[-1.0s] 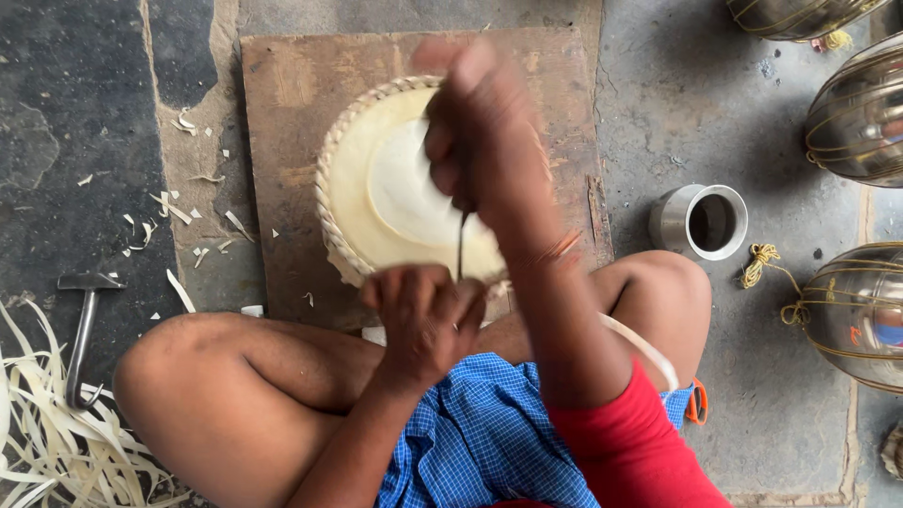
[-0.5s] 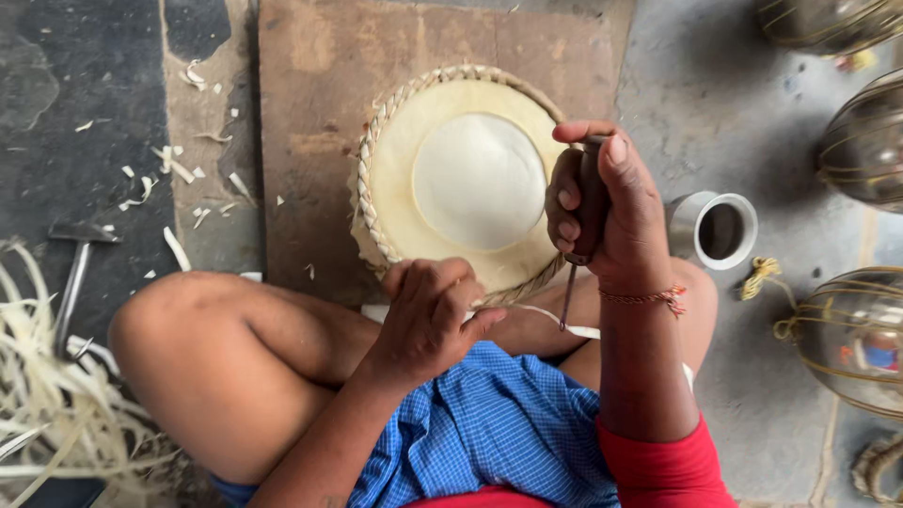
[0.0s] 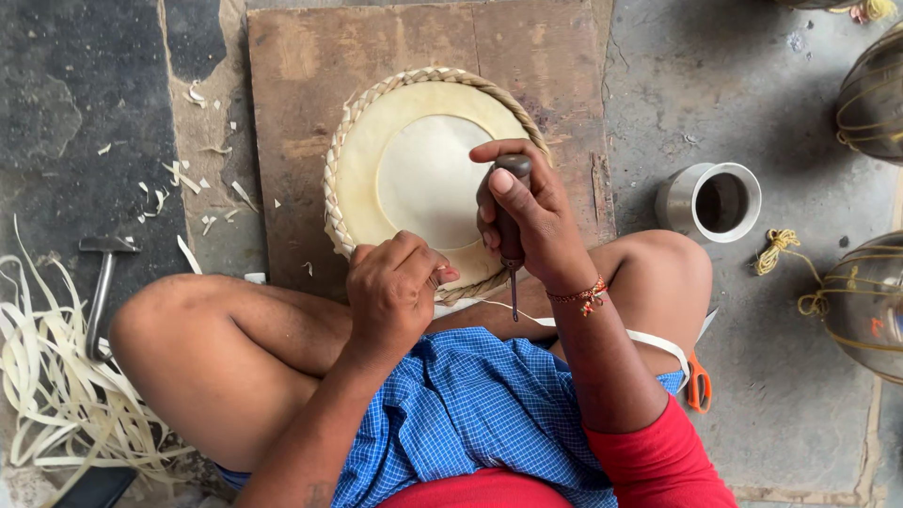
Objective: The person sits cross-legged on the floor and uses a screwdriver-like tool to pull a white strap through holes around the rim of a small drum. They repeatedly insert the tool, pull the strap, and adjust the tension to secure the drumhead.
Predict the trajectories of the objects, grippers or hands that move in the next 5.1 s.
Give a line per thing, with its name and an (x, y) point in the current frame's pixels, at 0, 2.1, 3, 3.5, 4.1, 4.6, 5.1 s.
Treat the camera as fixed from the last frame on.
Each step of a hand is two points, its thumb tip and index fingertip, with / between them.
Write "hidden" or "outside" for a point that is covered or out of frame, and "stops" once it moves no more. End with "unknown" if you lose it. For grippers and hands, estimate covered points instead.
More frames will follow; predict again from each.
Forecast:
wooden-handled awl: (509, 226) outside (517, 162) (524, 224) (473, 282) stops
white hide strap: (642, 339) (642, 339) (642, 339) (642, 339) (642, 339) (593, 394) (568, 416)
left hand: (452, 262)/(445, 271) (499, 237)/(481, 234) (496, 228)/(476, 235) (480, 233)/(465, 241) (460, 292)/(447, 301) (455, 312)/(446, 306) (444, 355)/(444, 372)
right hand: (505, 170)/(485, 156) outside (556, 32)/(513, 62) (513, 102)/(516, 160) (504, 349)/(512, 340) (452, 388)/(455, 379) (449, 409)/(444, 396)

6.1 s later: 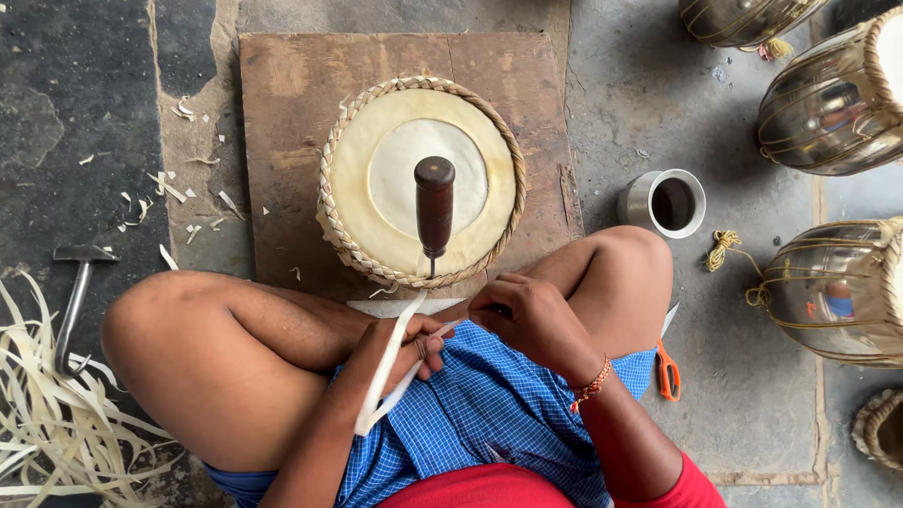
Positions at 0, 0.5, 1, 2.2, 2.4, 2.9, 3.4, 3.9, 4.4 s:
wooden-handled awl: (433, 212) (433, 212) (422, 219) (426, 219) (425, 217) (429, 217) (443, 214) (418, 190) (515, 291)
white hide strap: (375, 395) (431, 392) (432, 400) (447, 391) (443, 394) (444, 388) (431, 392) (446, 373) (431, 337)
left hand: (447, 343)/(454, 333) (429, 318)/(432, 320) (413, 307)/(410, 306) (421, 303)/(417, 301) (431, 303)/(425, 301) (426, 301)/(416, 299) (423, 295)/(404, 295) (431, 296)/(440, 279) (436, 276)/(438, 251)
right hand: (469, 323)/(468, 314) (463, 279)/(468, 250) (388, 168)/(389, 152) (391, 163)/(395, 148) (391, 164)/(395, 146) (397, 162)/(399, 147) (426, 167)/(423, 149) (390, 183)/(413, 146) (510, 321)/(494, 275)

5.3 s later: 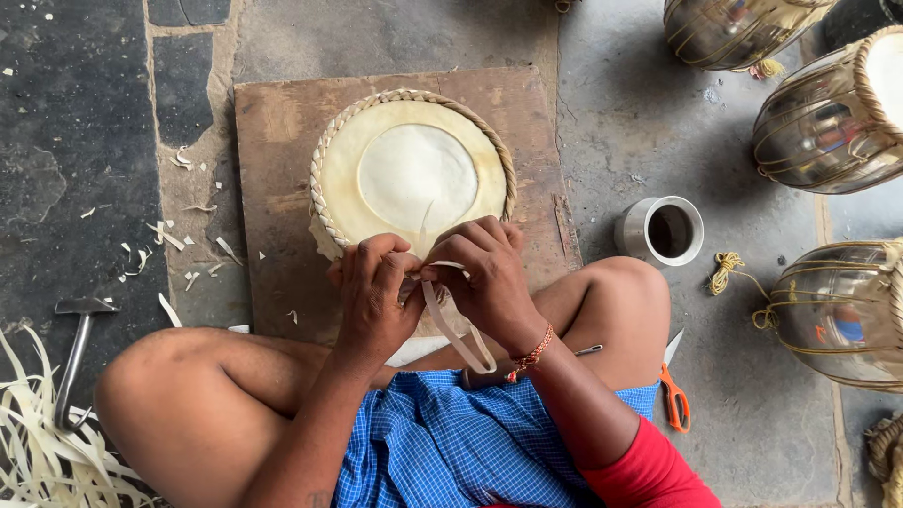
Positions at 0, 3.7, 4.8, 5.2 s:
wooden-handled awl: (505, 371) (600, 312) (511, 263) (539, 304)
white hide strap: (459, 339) (518, 195) stops
left hand: (430, 280)/(417, 268) (443, 316)/(443, 277) (425, 337)/(426, 333) (429, 342)/(427, 336)
right hand: (435, 268)/(444, 257) (604, 343)/(609, 275) (572, 232)/(546, 210) (619, 288)/(579, 287)

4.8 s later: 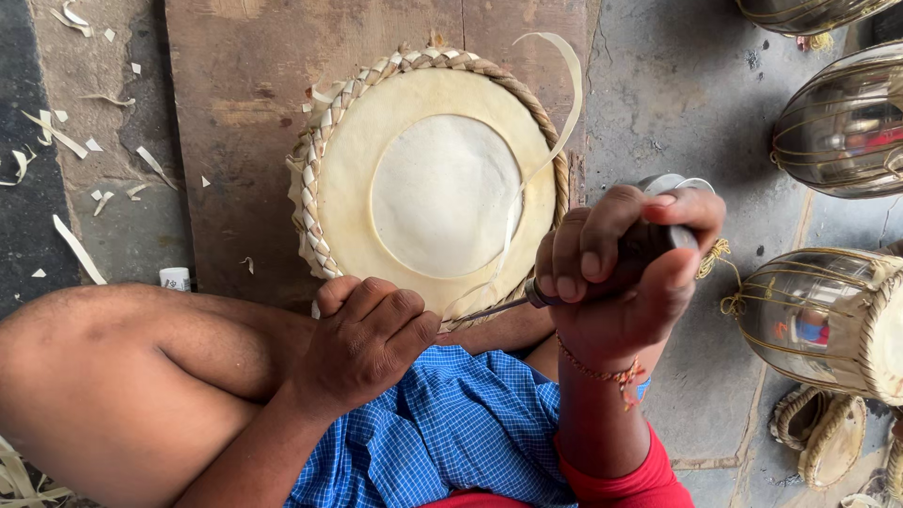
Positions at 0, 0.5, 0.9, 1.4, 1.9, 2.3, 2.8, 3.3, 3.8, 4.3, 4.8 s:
wooden-handled awl: (586, 279) (593, 322) (568, 367) (518, 382) (471, 359) (464, 368) (476, 389) (454, 360) (447, 352) stops
white hide strap: (543, 162) (543, 162) (543, 162) (543, 162) (543, 162) (543, 162) (500, 127) (520, 167) stops
left hand: (427, 324)/(430, 321) (432, 331)/(431, 326) (441, 333)/(428, 324) (447, 319)/(441, 313) (451, 312)/(445, 302) (445, 288)/(451, 279) (455, 304)/(463, 288) (435, 292)/(427, 287) (424, 282)/(417, 276) stops
right hand: (703, 266)/(656, 218) (722, 334)/(663, 319) (585, 402)/(551, 336) (509, 412)/(514, 349) (484, 381)/(465, 330) (469, 383)/(462, 334) (469, 301)/(471, 293) (432, 373)/(433, 331) (426, 364)/(420, 336) stops

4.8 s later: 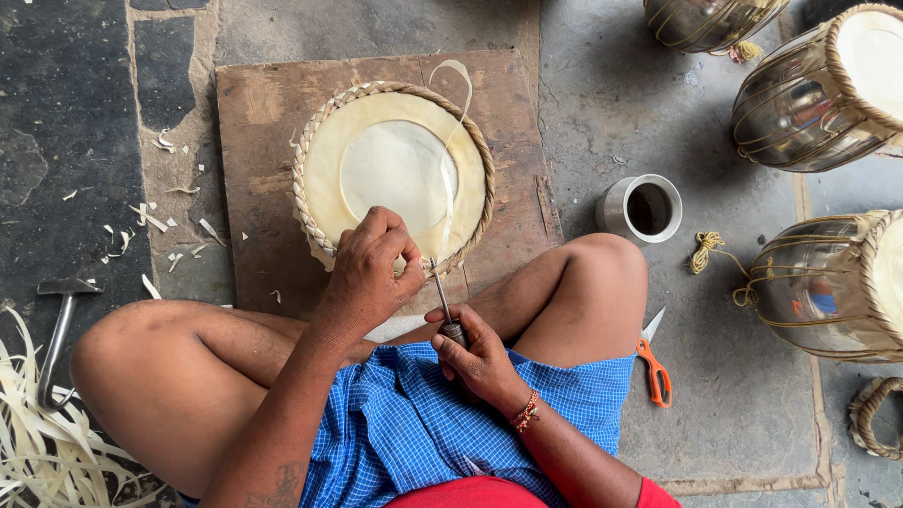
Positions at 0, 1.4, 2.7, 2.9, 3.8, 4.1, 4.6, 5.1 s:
wooden-handled awl: (453, 333) (452, 333) (455, 334) (455, 332) (453, 363) stops
left hand: (414, 259)/(407, 257) (420, 258)/(413, 257) (426, 282)/(434, 245) (424, 283)/(434, 249) (420, 286)/(436, 265) (427, 296)/(435, 255) (431, 287)/(425, 276) (435, 299)/(428, 276)
right hand: (433, 340)/(428, 320) (433, 341)/(427, 321) (438, 339)/(433, 314) (452, 337)/(443, 309) (440, 298)/(439, 279) (473, 307)/(482, 302) (453, 296)/(451, 310) (491, 368)/(476, 343)

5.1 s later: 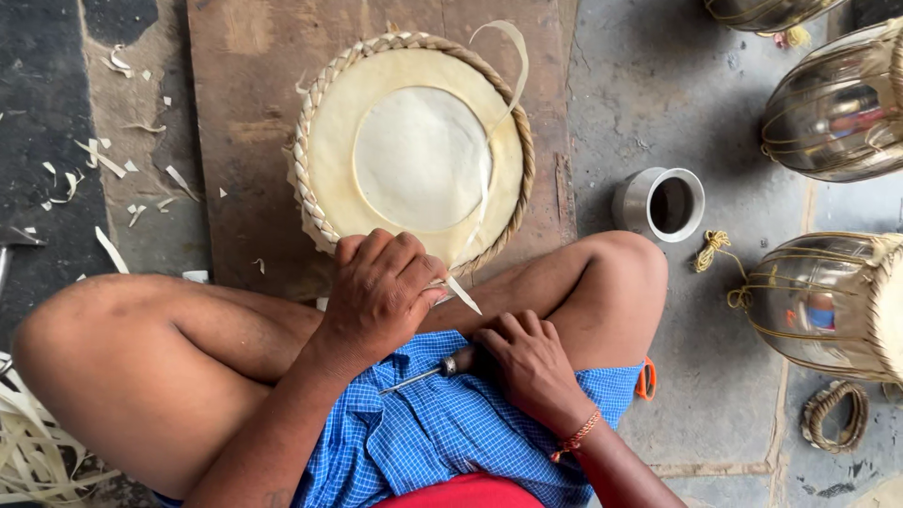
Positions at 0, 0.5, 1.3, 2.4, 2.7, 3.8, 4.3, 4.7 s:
wooden-handled awl: (456, 363) (617, 270) (531, 165) (567, 232) (558, 245) (549, 306) (523, 329) (505, 337)
left hand: (444, 295)/(440, 271) (442, 287)/(436, 270) (430, 274)/(432, 276) (440, 273)/(434, 264) (441, 273)/(434, 267) (433, 272)/(429, 263) (438, 268)/(427, 261) (435, 261)/(422, 254)
right hand: (490, 364)/(477, 338) (652, 275)/(648, 219) (559, 104)/(600, 76) (608, 200)/(668, 205) (575, 255)/(621, 224) (552, 331)/(524, 280) (512, 354)/(505, 299) (497, 363)/(498, 302)

